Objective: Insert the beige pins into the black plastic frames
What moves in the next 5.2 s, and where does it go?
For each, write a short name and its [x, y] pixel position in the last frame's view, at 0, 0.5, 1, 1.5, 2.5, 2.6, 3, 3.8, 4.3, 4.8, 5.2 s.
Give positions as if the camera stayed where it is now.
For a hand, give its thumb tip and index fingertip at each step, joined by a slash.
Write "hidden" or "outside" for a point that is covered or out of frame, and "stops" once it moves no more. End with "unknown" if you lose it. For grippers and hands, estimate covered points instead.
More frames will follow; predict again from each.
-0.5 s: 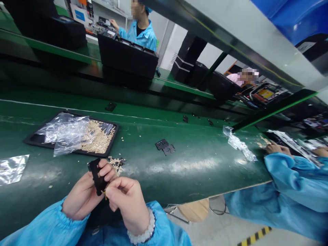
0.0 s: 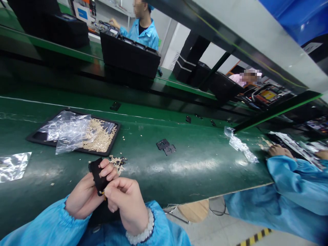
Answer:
black plastic frame: [98, 175] [98, 176] [98, 176] [98, 176] [110, 190] [110, 192] [99, 178] [95, 182] [100, 179] [101, 181] [104, 178]
small gold and black flex strip: [104, 193] [104, 194] [104, 195] [104, 195] [122, 171] [121, 172] [115, 185] [105, 195] [107, 193] [107, 197] [108, 193]
left hand: [109, 168]/[101, 168] [110, 169]/[100, 169] [109, 169]/[98, 169] [108, 169]/[99, 169] [110, 181]/[114, 172] [111, 184]/[114, 174] [105, 172]/[100, 171] [103, 176]/[91, 176] [106, 169]/[97, 176] [108, 173]/[98, 176] [113, 169]/[105, 167]
right hand: [101, 188]/[106, 195] [103, 190]/[107, 194] [102, 191]/[107, 195] [101, 189]/[107, 195] [122, 173]/[124, 179] [125, 174]/[124, 182] [117, 183]/[120, 191] [111, 195]/[113, 208] [110, 194]/[112, 204] [104, 195]/[112, 200] [110, 193]/[112, 201]

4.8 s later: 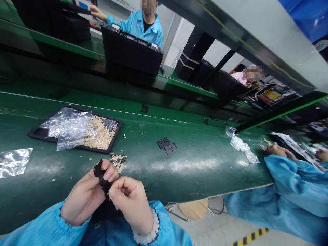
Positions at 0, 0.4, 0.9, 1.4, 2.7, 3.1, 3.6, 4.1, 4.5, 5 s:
black plastic frame: [102, 178] [107, 175] [109, 173] [105, 175] [100, 180] [103, 175] [117, 178] [113, 183] [116, 187] [115, 190]
small gold and black flex strip: [108, 194] [109, 190] [111, 187] [112, 187] [111, 191] hidden hidden hidden hidden hidden
left hand: [109, 170]/[99, 173] [114, 167]/[106, 165] [113, 167]/[105, 167] [101, 167]/[98, 166] [98, 174]/[88, 173] [105, 165]/[101, 164] [118, 176]/[114, 171] [117, 178]/[116, 186] [116, 180]/[111, 195] [112, 184]/[109, 197]
right hand: [105, 192]/[113, 197] [111, 190]/[112, 199] [109, 185]/[115, 192] [112, 184]/[115, 194] [117, 191]/[112, 195] [116, 194]/[107, 191] [119, 177]/[116, 169] [113, 191]/[122, 188] [113, 200]/[124, 194] [115, 203]/[121, 199]

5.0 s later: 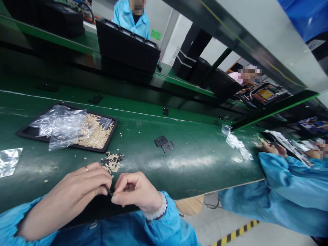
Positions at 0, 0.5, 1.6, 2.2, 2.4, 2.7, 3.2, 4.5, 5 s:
black plastic frame: [108, 191] [109, 184] [176, 108] stops
small gold and black flex strip: hidden hidden hidden [114, 161] [113, 164] [111, 167] [104, 165] [93, 163] [89, 153]
left hand: [107, 183]/[105, 196] [100, 180]/[113, 180] [109, 161]/[114, 162] [114, 161]/[114, 161] [112, 163]/[113, 164] [110, 166]/[110, 168] [99, 167]/[101, 169] [90, 160]/[92, 166] [87, 155]/[89, 158]
right hand: [110, 203]/[116, 199] [108, 190]/[112, 183] [122, 164]/[118, 161] [115, 162]/[114, 167] [114, 164]/[115, 168] [113, 169]/[108, 168] [110, 163]/[104, 166] [94, 160]/[91, 163] [110, 141]/[106, 145]

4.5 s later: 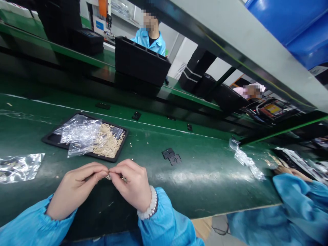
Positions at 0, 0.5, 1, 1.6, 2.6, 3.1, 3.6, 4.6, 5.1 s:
black plastic frame: [168, 153] [168, 153] [168, 153] [168, 153] [109, 182] [104, 181] [106, 183] [105, 187] [104, 189]
small gold and black flex strip: [109, 173] [105, 163] [113, 161] [165, 191] [132, 197] [109, 200] [109, 200] [117, 199] [118, 200]
left hand: [107, 170]/[108, 176] [104, 165]/[104, 167] [114, 161]/[111, 164] [165, 159]/[163, 156] [119, 181]/[115, 182] [115, 179]/[108, 177] [116, 180]/[109, 180] unknown
right hand: [110, 170]/[107, 174] [124, 152]/[120, 155] [116, 158]/[113, 158] [164, 190]/[166, 200] [134, 198]/[129, 201] [108, 201]/[110, 208] [110, 201]/[112, 206] [120, 200]/[116, 208] [124, 199]/[118, 206]

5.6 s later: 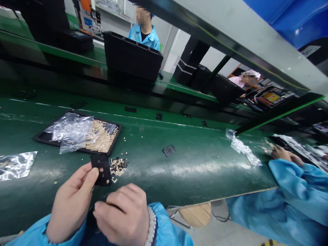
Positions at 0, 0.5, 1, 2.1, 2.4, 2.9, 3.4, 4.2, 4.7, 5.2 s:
black plastic frame: [101, 169] [113, 176] [114, 184] [132, 120] [142, 107] stops
small gold and black flex strip: hidden hidden hidden hidden hidden hidden [127, 158] [119, 168] [115, 172] [110, 173]
left hand: [101, 167]/[98, 164] [113, 172]/[113, 169] [116, 179]/[114, 190] [119, 167]/[124, 152] [104, 166]/[108, 159] [133, 155]/[130, 155] [129, 150]/[127, 158] [117, 167]/[118, 169] [107, 171]/[105, 174] [101, 174]/[99, 181]
right hand: [105, 202]/[97, 202] [118, 177]/[114, 177] [112, 193]/[123, 191] [130, 125]/[132, 129] [129, 123]/[129, 122] [137, 158]/[135, 159] [133, 160]/[129, 159] [119, 167]/[117, 177] [118, 173]/[112, 173] [115, 170]/[110, 176]

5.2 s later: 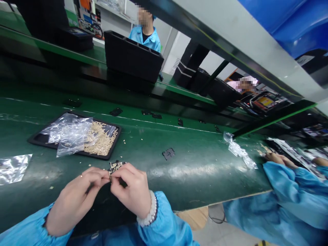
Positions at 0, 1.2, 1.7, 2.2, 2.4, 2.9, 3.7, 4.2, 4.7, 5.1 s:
black plastic frame: [157, 116] [157, 116] [157, 116] [157, 116] [157, 116] [157, 116] [157, 116] [175, 116] [153, 134] [121, 159]
small gold and black flex strip: [110, 178] [93, 165] [100, 166] [105, 165] [104, 169] [105, 171] [100, 160] [105, 166] [111, 172] [116, 177]
left hand: [101, 179]/[99, 187] [88, 162]/[71, 165] [97, 163]/[88, 161] [103, 167]/[102, 170] [104, 170]/[103, 172] [98, 177]/[107, 176] [99, 160]/[96, 163] unknown
right hand: [115, 175]/[109, 182] [112, 141]/[106, 140] [99, 166]/[101, 168] [106, 168]/[107, 169] [106, 169]/[103, 171] [108, 170]/[104, 174] [123, 135]/[114, 136] [174, 120]/[176, 118] [150, 145]/[150, 137] [125, 174]/[126, 174]

